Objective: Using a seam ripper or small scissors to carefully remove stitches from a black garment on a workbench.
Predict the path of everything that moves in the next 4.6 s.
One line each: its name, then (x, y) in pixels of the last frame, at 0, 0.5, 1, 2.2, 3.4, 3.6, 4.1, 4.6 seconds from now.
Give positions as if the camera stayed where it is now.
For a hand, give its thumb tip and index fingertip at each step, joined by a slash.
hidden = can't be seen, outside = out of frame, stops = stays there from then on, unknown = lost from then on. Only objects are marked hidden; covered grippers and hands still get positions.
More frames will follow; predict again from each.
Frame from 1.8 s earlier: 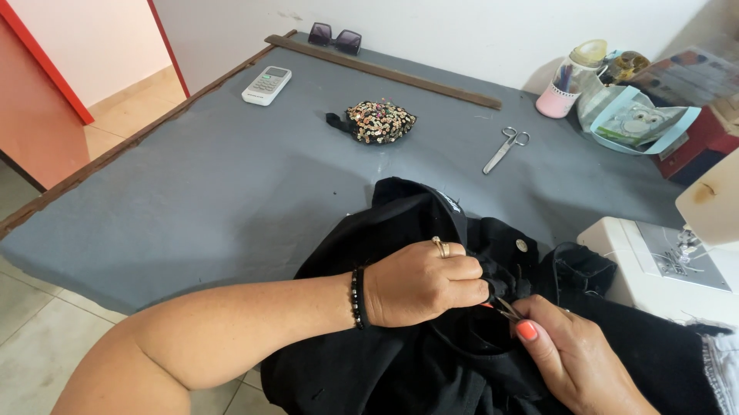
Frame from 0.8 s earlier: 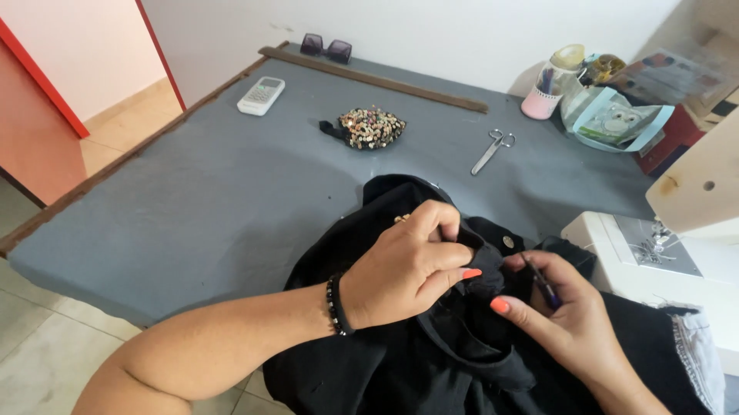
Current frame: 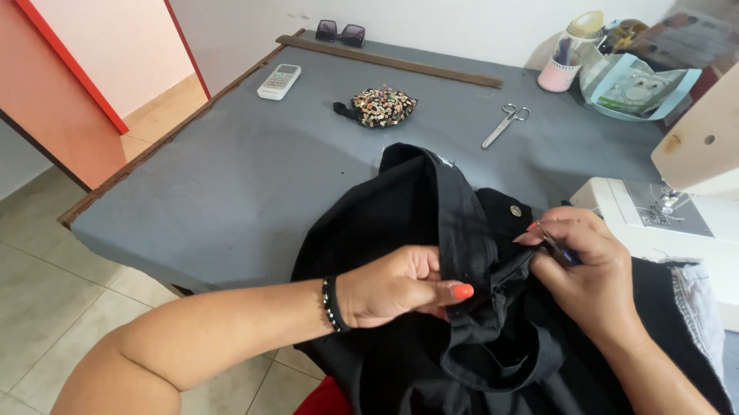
black denim garment: (468, 305) (477, 305) (491, 304) (481, 306) (496, 292) (489, 293) (451, 288) (447, 288)
blue-handled thread snips: (559, 248) (539, 370) hidden (567, 245) (568, 242) (591, 247) (532, 302) (530, 298)
left hand: (464, 292)/(463, 288) (467, 278)/(486, 233) (484, 292)/(489, 266) (526, 266)/(478, 273) (496, 277)/(459, 278) (491, 269)/(455, 273) (477, 279)/(460, 286) (478, 276)/(457, 284)
right hand: (535, 255)/(523, 243) (529, 401)/(518, 317) outside/(687, 413) (540, 262)/(531, 244) (550, 254)/(529, 236) (573, 263)/(548, 229) (540, 299)/(524, 346) (543, 296)/(532, 342)

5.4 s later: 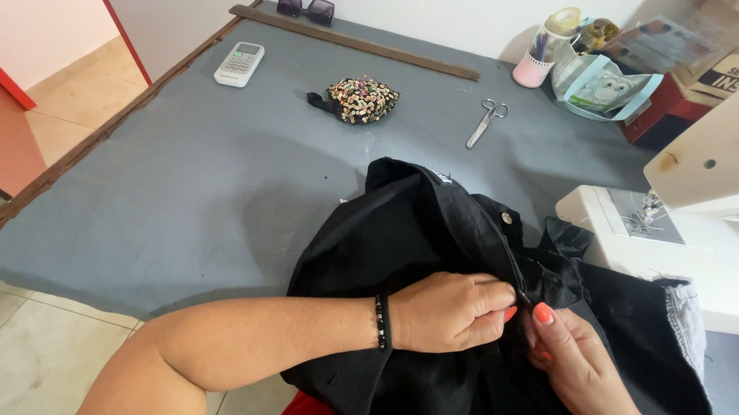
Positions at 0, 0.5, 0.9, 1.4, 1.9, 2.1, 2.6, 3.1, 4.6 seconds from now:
black denim garment: (473, 314) (479, 319) (495, 324) (504, 333) (503, 335) (503, 334) (499, 334) (485, 317) (489, 323)
blue-handled thread snips: (530, 304) (574, 291) (573, 278) (570, 292) (543, 321) (547, 313) (577, 341) (544, 352) (530, 327)
left hand: (503, 318)/(488, 317) (502, 313)/(484, 318) (502, 319)/(477, 320) (541, 308)/(499, 295) (506, 325)/(466, 319) (518, 328)/(483, 323) (521, 321)/(483, 321) (508, 322)/(481, 324) (501, 323)/(499, 324)
right hand: (543, 308)/(540, 351) (535, 303)/(538, 279) (547, 279)/(553, 268) (544, 296)/(545, 285) (546, 302)/(538, 299) (539, 300)/(539, 296) (553, 340)/(543, 305) (565, 353)/(535, 380) (540, 330)/(544, 374)

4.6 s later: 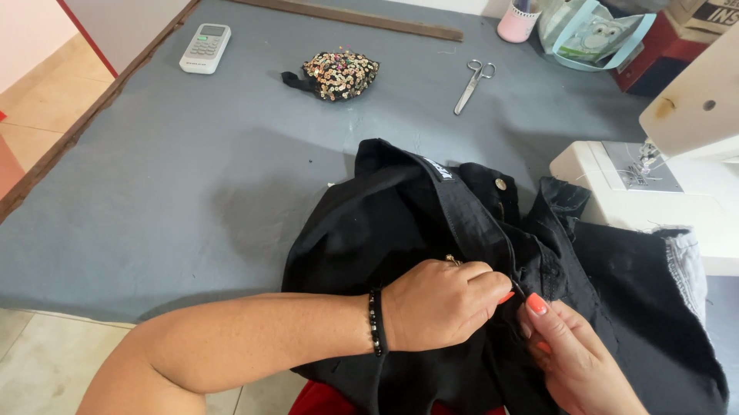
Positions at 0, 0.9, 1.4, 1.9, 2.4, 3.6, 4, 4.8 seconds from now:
black denim garment: (479, 297) (496, 305) (490, 294) (499, 315) (501, 318) (492, 287) (484, 278) (485, 281)
blue-handled thread snips: (523, 296) (552, 286) (552, 300) (594, 225) (542, 369) (568, 330) (560, 327) (560, 326)
left hand: (492, 296)/(489, 298) (529, 306)/(471, 297) (461, 302)/(416, 304) (512, 292)/(457, 299) (509, 277)/(465, 288) (527, 307)/(509, 311) (530, 305)/(515, 313) (536, 307)/(519, 314)
right hand: (533, 298)/(539, 341) (544, 281)/(528, 269) (563, 261)/(559, 259) (593, 245)/(589, 207) (535, 352)/(518, 324) (590, 324)/(558, 370) (573, 321)/(560, 370) (575, 321)/(579, 367)

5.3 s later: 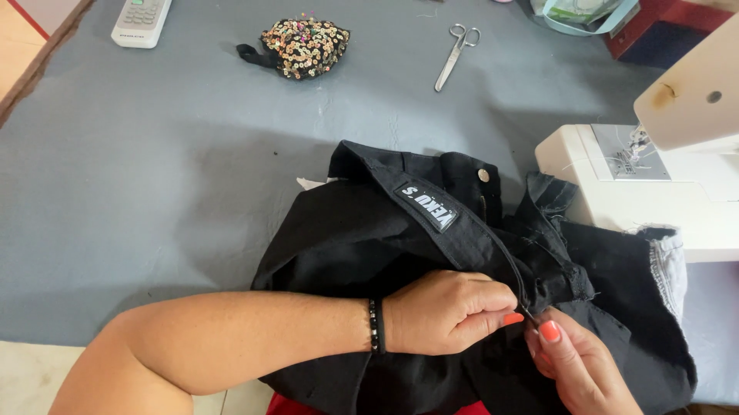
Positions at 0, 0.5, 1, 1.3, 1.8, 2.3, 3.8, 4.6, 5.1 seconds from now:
black denim garment: (465, 288) (475, 297) (480, 307) (491, 308) (486, 303) (486, 318) (467, 300) (492, 327) (473, 308)
blue-handled thread snips: (535, 323) (588, 348) (557, 296) (562, 328) (575, 281) (620, 264) hidden (619, 342) (619, 342)
left hand: (515, 318)/(490, 320) (507, 319)/(494, 319) (535, 336)/(470, 318) (486, 336)/(430, 332) (478, 321)/(418, 328) (495, 283)/(435, 284) (395, 353)/(350, 351) (488, 385)/(443, 371) outside/(436, 405)
right hand: (547, 318)/(548, 362) (579, 351)/(566, 344) (527, 296)/(527, 286) (591, 281)/(560, 278) (576, 260)/(557, 246) (610, 286)/(638, 254) (544, 333)/(583, 367) (514, 389)/(504, 396) (495, 379)/(504, 303)

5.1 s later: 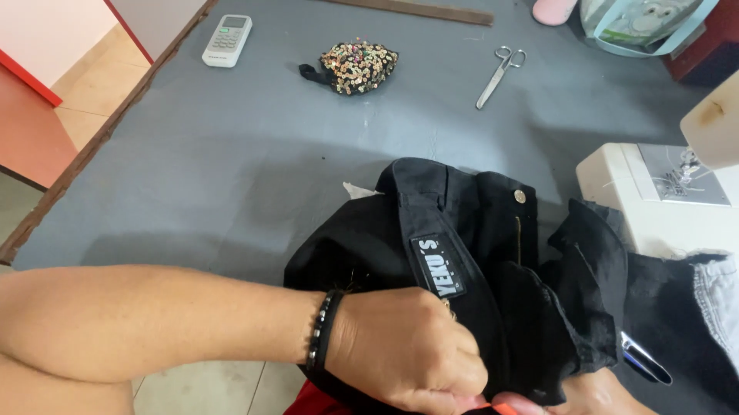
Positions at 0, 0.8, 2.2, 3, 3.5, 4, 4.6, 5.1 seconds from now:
black denim garment: (491, 311) (501, 319) (502, 316) (499, 327) (491, 313) (466, 306) stops
blue-handled thread snips: (642, 359) (642, 359) (642, 359) (642, 359) (653, 368) (663, 376) (589, 357) (576, 368)
left hand: (469, 402)/(442, 389) (498, 361)/(445, 341) (510, 352)/(447, 325) (502, 302)/(461, 305) (482, 302)/(463, 305) (481, 312)/(467, 313) (483, 321)/(472, 316) (477, 322)/(471, 322)
right hand: (513, 391)/(527, 315) (516, 360)/(514, 355) (523, 343)/(579, 384) outside/(529, 376) (640, 369)/(646, 348) (691, 385)/(635, 362) (616, 363)/(557, 352) (594, 374)/(565, 395)

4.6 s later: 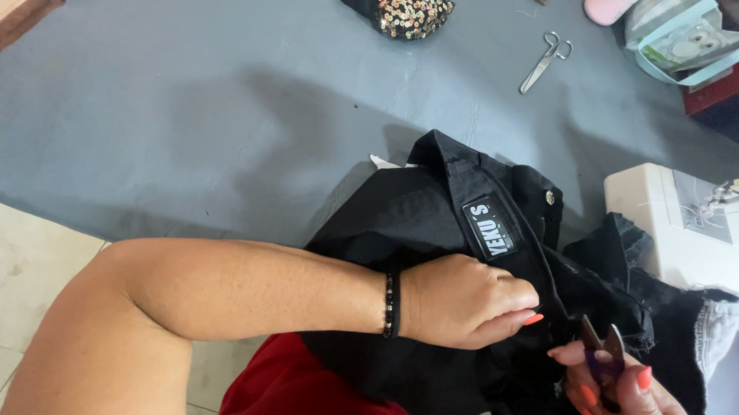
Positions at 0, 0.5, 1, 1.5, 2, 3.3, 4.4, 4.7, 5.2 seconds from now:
black denim garment: (508, 302) (513, 306) (508, 303) (507, 304) (505, 305) (541, 330) (540, 306) (538, 311) (532, 316)
blue-handled thread snips: (604, 361) (587, 368) (562, 347) (556, 344) (547, 337) (660, 357) hidden hidden hidden
left hand: (531, 319)/(510, 310) (531, 320)/(514, 317) (528, 325)/(521, 319) (524, 324)/(521, 323) (522, 332)/(526, 321) (555, 310)/(492, 295) (473, 331)/(414, 309) (491, 347)/(424, 318) (493, 311)/(451, 306)
right hand: (637, 372)/(564, 350) (611, 378)/(563, 389) (580, 361)/(555, 396) (567, 357)/(545, 388) (557, 340)/(567, 401) (625, 341)/(648, 296) (582, 344)/(593, 353) (574, 336)/(573, 310) (573, 384)/(557, 324)

